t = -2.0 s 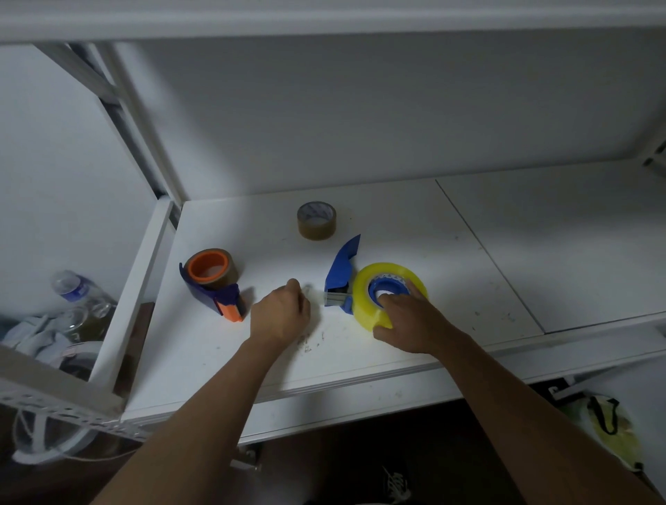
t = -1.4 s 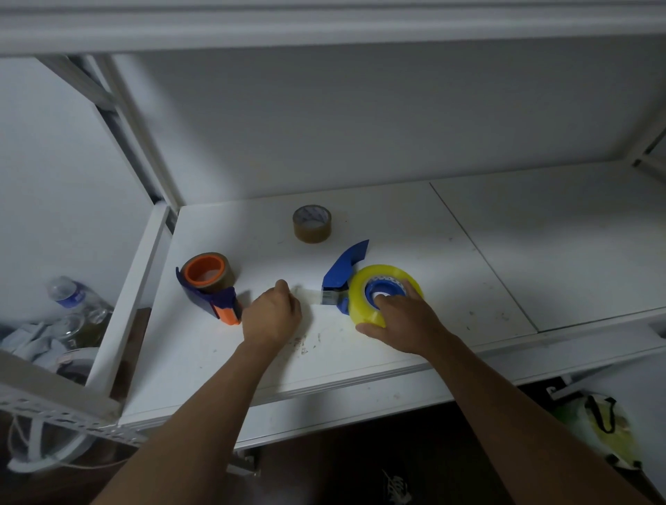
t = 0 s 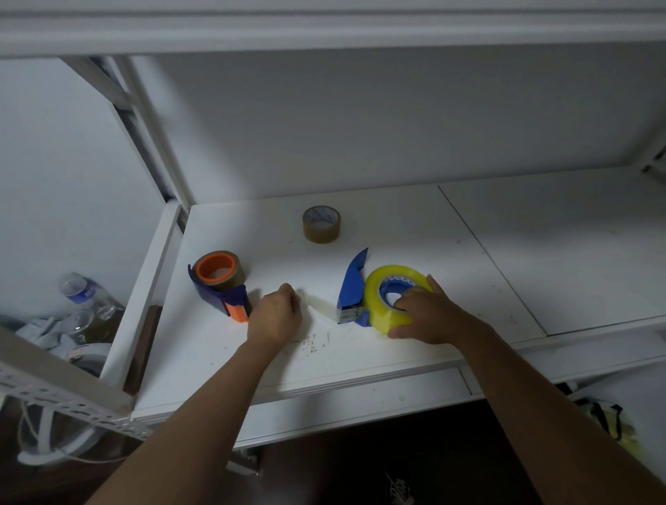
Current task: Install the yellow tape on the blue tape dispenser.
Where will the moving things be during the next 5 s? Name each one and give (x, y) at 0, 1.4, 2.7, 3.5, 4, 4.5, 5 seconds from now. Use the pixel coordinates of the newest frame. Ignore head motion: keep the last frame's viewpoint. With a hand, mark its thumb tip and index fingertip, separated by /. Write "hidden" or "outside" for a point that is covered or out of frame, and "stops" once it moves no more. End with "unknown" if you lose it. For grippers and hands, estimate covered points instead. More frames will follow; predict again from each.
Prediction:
blue tape dispenser: (357, 297) (358, 298) (352, 305) (353, 298) (334, 301) (331, 301) (357, 285)
yellow tape roll: (399, 297) (405, 307) (395, 302) (394, 299) (361, 272) (349, 270) (380, 273)
left hand: (293, 294)/(291, 302) (305, 282)/(306, 288) (327, 280)/(329, 295) (347, 289)/(347, 294) (327, 293)/(336, 278) (329, 295)/(340, 292) (348, 296)/(347, 283)
right hand: (387, 326)/(396, 314) (345, 272)/(367, 284) (337, 284)/(344, 276) (405, 288)/(419, 287) (365, 259)/(380, 232) (350, 247)/(372, 229) (391, 273)/(407, 275)

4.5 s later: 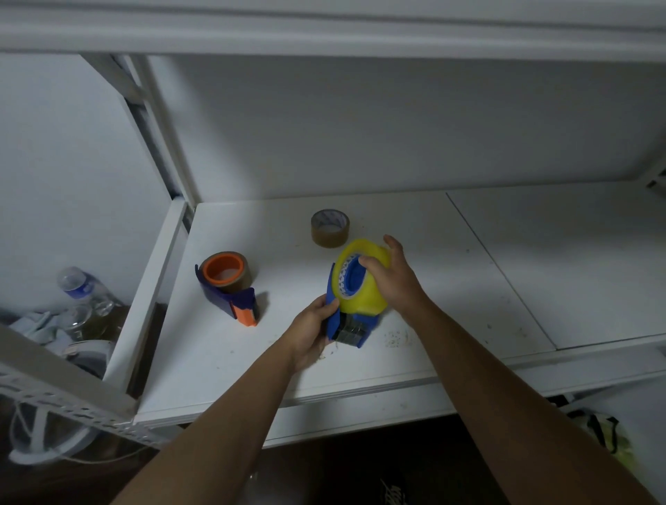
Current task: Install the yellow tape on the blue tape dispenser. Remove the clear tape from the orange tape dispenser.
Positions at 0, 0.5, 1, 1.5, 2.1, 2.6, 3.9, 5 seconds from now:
blue tape dispenser: (342, 308) (369, 293) (374, 300) (373, 279) (375, 250) (383, 279) (404, 281) (404, 281)
yellow tape roll: (362, 277) (393, 282) (392, 286) (397, 265) (394, 239) (410, 270) (414, 276) (414, 276)
orange and navy tape dispenser: (229, 291) (229, 291) (229, 291) (229, 291) (229, 291) (229, 291) (305, 322) (298, 318)
small brownish clear tape roll: (226, 271) (226, 271) (226, 271) (226, 271) (226, 271) (226, 271) (323, 303) (327, 282)
left hand: (340, 301)/(350, 298) (359, 303)/(358, 289) (346, 290)/(348, 293) (337, 293)/(338, 300) (340, 297)/(338, 300) (337, 297)/(336, 302) (303, 307)/(298, 269) (282, 288)/(287, 293)
right hand: (364, 254)/(385, 235) (402, 281)/(418, 283) (398, 280)/(417, 268) (375, 298)/(380, 267) (385, 276)/(385, 239) (384, 297)/(394, 270) (307, 332)/(329, 272) (307, 292)/(341, 260)

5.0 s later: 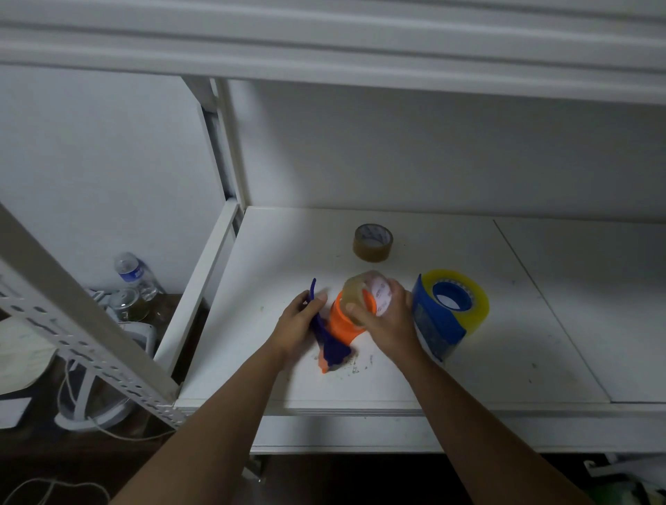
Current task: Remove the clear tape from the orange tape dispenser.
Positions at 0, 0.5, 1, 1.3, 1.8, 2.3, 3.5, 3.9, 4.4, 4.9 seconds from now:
orange and navy tape dispenser: (336, 328) (338, 322) (337, 321) (338, 321) (340, 322) (457, 317) outside outside outside outside
small brownish clear tape roll: (366, 296) (382, 263) (386, 271) (395, 267) (397, 251) stops
left hand: (325, 297)/(328, 302) (316, 295)/(320, 300) (312, 294)/(307, 288) (312, 293)/(309, 289) (315, 287)/(309, 289) (421, 273)/(429, 282) outside outside outside outside
right hand: (349, 304)/(385, 277) (368, 271)/(402, 239) (381, 284)/(390, 260) (394, 282)/(389, 263) (398, 284)/(404, 280) (484, 302)/(483, 297) outside outside outside outside

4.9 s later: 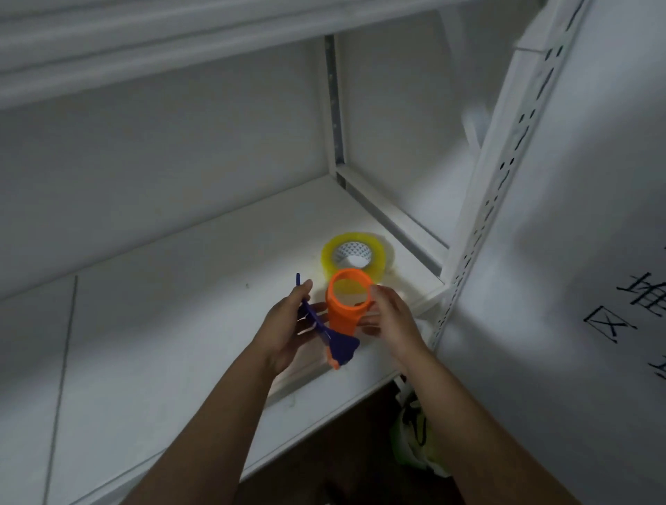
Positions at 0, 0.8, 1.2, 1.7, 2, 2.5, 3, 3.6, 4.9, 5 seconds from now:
orange and navy tape dispenser: (341, 317) (313, 282) (298, 290) (247, 309) (188, 357) (20, 486) outside outside outside outside
yellow tape roll: (354, 259) (354, 260) (346, 247) (302, 239) (243, 278) (92, 379) (42, 378) outside outside outside
left hand: (310, 284)/(315, 298) (277, 263)/(290, 278) (258, 276)/(272, 290) (201, 303)/(210, 315) (128, 367)/(145, 371) outside outside outside outside outside
right hand: (370, 286)/(365, 292) (339, 293)/(341, 269) (343, 280)/(347, 262) (296, 266)/(302, 252) (229, 316)/(241, 290) (46, 453)/(71, 410) outside/(17, 401) outside outside outside

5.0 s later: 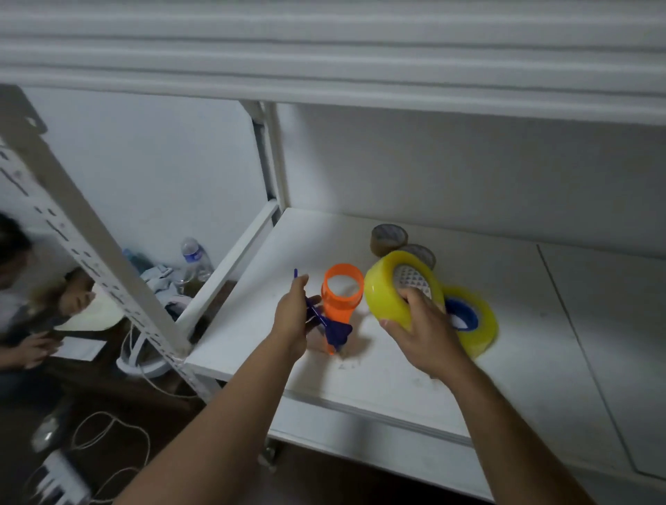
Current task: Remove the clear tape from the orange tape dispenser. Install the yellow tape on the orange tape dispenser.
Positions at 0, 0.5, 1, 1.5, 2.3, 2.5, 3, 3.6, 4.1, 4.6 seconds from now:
orange and navy tape dispenser: (336, 308) (282, 308) (290, 312) (297, 314) (289, 308) (289, 308) (289, 308) (301, 310) (293, 313) (287, 315)
yellow tape roll: (404, 289) (332, 291) (344, 320) (346, 335) (350, 337) (353, 329) (354, 328) (360, 325) (324, 280) (309, 286)
left hand: (307, 277)/(312, 287) (264, 276)/(273, 290) (284, 271)/(284, 299) (288, 274)/(291, 279) (352, 377)/(359, 352) (340, 357)/(361, 339) (340, 355)/(363, 334) (307, 290)/(322, 271) (277, 286)/(278, 289) (274, 288)/(279, 298)
right hand: (384, 316)/(397, 293) (316, 318)/(333, 303) (311, 333)/(339, 316) (350, 329)/(371, 309) (375, 363)/(378, 380) (355, 370)/(371, 362) (379, 371)/(379, 385) (352, 361)/(358, 337) (326, 314)/(330, 294) (314, 317)/(315, 297)

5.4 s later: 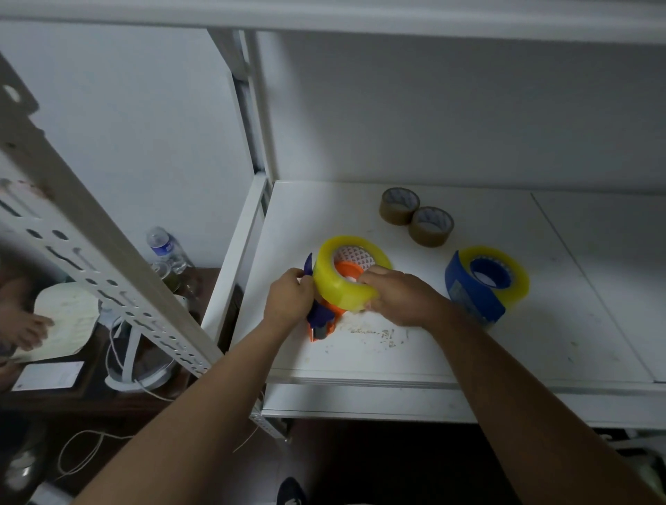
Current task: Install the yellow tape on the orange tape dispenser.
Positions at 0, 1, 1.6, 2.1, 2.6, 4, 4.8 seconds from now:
orange and navy tape dispenser: (328, 302) (332, 300) (347, 294) (367, 279) stops
yellow tape roll: (352, 272) (359, 289) (380, 293) (402, 296) (402, 294) (401, 294) (396, 301)
left hand: (305, 278)/(307, 276) (316, 270)/(318, 265) (338, 261)/(343, 258) (343, 305)/(349, 290) (345, 300)/(353, 289) (349, 298)/(353, 303) (335, 290)/(339, 293)
right hand: (364, 300)/(355, 275) (362, 320)/(365, 293) (365, 320)/(377, 301) (368, 319)/(371, 289) (363, 299)/(364, 285) (362, 308)/(379, 292) (384, 336)/(394, 316)

